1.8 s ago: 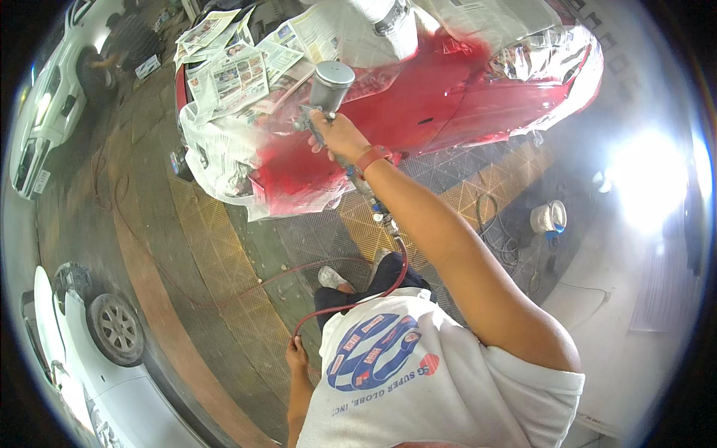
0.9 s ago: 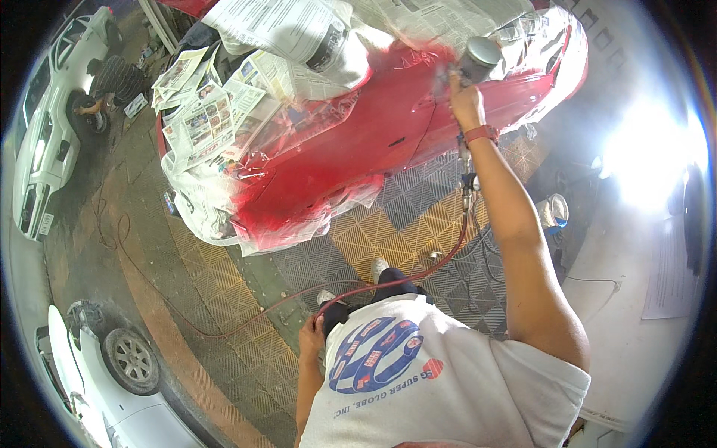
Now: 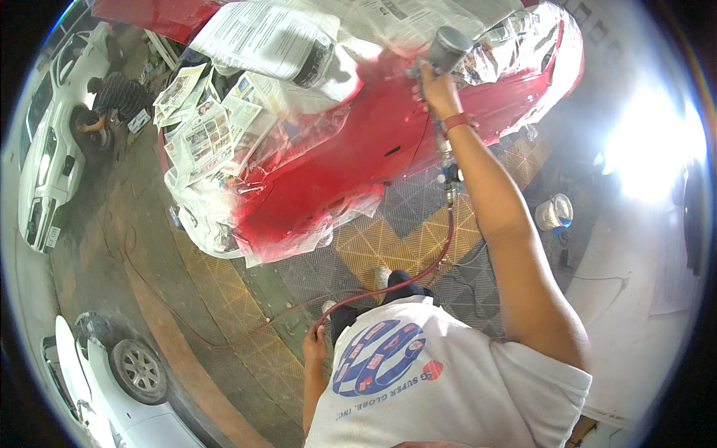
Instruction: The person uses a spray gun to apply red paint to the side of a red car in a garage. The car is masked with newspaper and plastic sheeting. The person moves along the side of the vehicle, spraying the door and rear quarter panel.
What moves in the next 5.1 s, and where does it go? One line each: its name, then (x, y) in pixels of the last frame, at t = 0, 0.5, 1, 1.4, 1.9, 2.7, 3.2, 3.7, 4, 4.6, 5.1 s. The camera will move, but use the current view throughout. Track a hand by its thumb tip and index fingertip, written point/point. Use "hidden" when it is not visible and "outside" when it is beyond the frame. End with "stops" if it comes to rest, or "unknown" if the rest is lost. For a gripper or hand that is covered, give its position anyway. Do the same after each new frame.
silver paint spray gun with cup: (435, 65) (408, 73) (461, 36) (471, 71) (452, 191) (424, 304) (442, 336) (473, 319) (484, 322) (496, 309) (470, 269)
red air hose: (387, 289) (367, 295) (416, 276) (368, 287) (302, 325) (353, 346) (395, 338) (445, 324) (458, 316) (477, 297) (376, 290)
left hand: (321, 326)/(319, 324) (306, 341)/(306, 339) (346, 313)/(343, 310) (313, 332)/(312, 333) (288, 380)/(284, 387) (415, 330)/(404, 305) (435, 348)/(420, 331) (480, 327)/(457, 322) (486, 331)/(470, 322) (502, 312)/(482, 306) (423, 353)/(411, 352)
right hand: (420, 62)/(415, 80) (402, 66)/(392, 79) (438, 32)/(446, 50) (473, 68)/(453, 72) (441, 181)/(435, 186) (404, 330)/(407, 318) (441, 370)/(434, 346) (532, 313)/(525, 313) (542, 329)/(536, 336) (494, 328)/(486, 316) (463, 273)/(454, 268)

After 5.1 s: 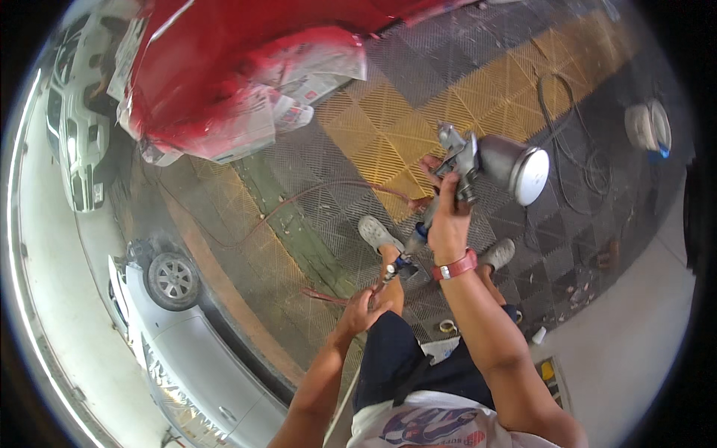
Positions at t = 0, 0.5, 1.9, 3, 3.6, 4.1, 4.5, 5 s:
silver paint spray gun with cup: (476, 166) (305, 106) (241, 84) hidden (203, 118) (179, 8) hidden outside
red air hose: (330, 184) (371, 281) (404, 243) (418, 179) (393, 244) (405, 230) (431, 190) (404, 223)
left hand: (387, 299)/(378, 290) (325, 320)/(320, 320) (360, 289)/(354, 288) (357, 252)/(354, 247) (352, 292)/(352, 291) (351, 271)/(348, 269) (360, 248)/(357, 242) (342, 271)/(343, 267)
right hand: (452, 171)/(442, 158) (288, 135)/(288, 125) (242, 108)/(240, 82) unknown

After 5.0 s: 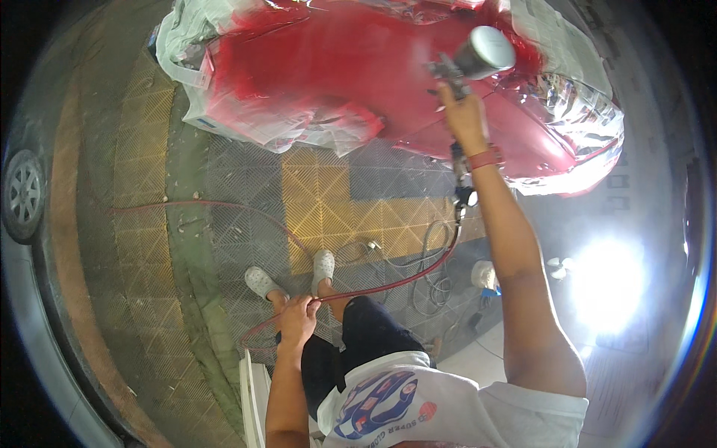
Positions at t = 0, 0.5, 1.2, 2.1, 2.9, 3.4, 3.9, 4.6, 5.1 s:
silver paint spray gun with cup: (462, 69) (284, 95) (523, 82) (367, 31) (407, 38) (567, 82) (504, 41) (532, 44) outside
red air hose: (392, 284) (321, 300) (414, 287) (322, 289) (303, 289) (400, 250) (355, 260) (379, 254) (279, 281)
left hand: (319, 303)/(313, 300) (259, 329)/(255, 327) (322, 297)/(314, 293) (234, 302)/(233, 297) (203, 285)/(200, 282) (277, 257)/(273, 253) (247, 272)/(242, 269) (245, 261)/(245, 257) (191, 297)/(191, 292)
right hand: (443, 84)/(447, 90) (271, 120)/(277, 103) (500, 89)/(499, 100) (345, 55)/(354, 43) (377, 50)/(387, 43) (545, 73)/(548, 78) (483, 38)/(475, 44) (506, 41)/(505, 42) (303, 6)/(306, 13)

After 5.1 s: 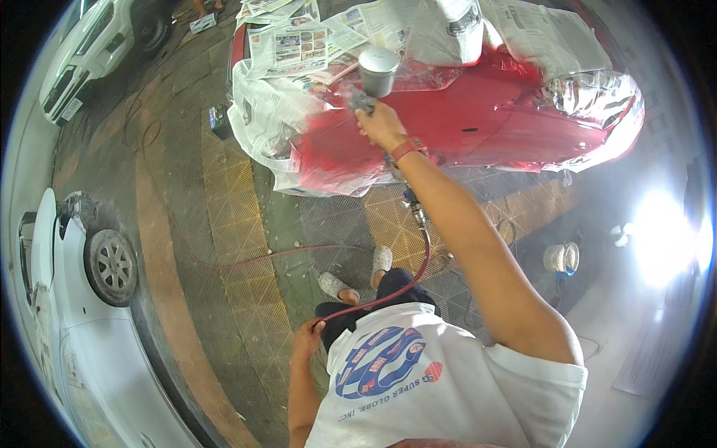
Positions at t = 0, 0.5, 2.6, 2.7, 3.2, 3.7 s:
silver paint spray gun with cup: (369, 92) (393, 107) (542, 233) (542, 233) (575, 259) (594, 325)
red air hose: (387, 298) (360, 302) (434, 375) (448, 375) (484, 359) (507, 381)
left hand: (324, 322)/(321, 320) (309, 334)/(307, 333) (542, 237)/(536, 243) (547, 231)/(542, 237) (576, 262)/(570, 264) (595, 331)/(584, 329)
right hand: (356, 113)/(358, 115) (370, 123)/(378, 110) (474, 335)/(460, 330) (488, 334)/(474, 326) (514, 333)/(507, 325) (530, 365)/(528, 363)

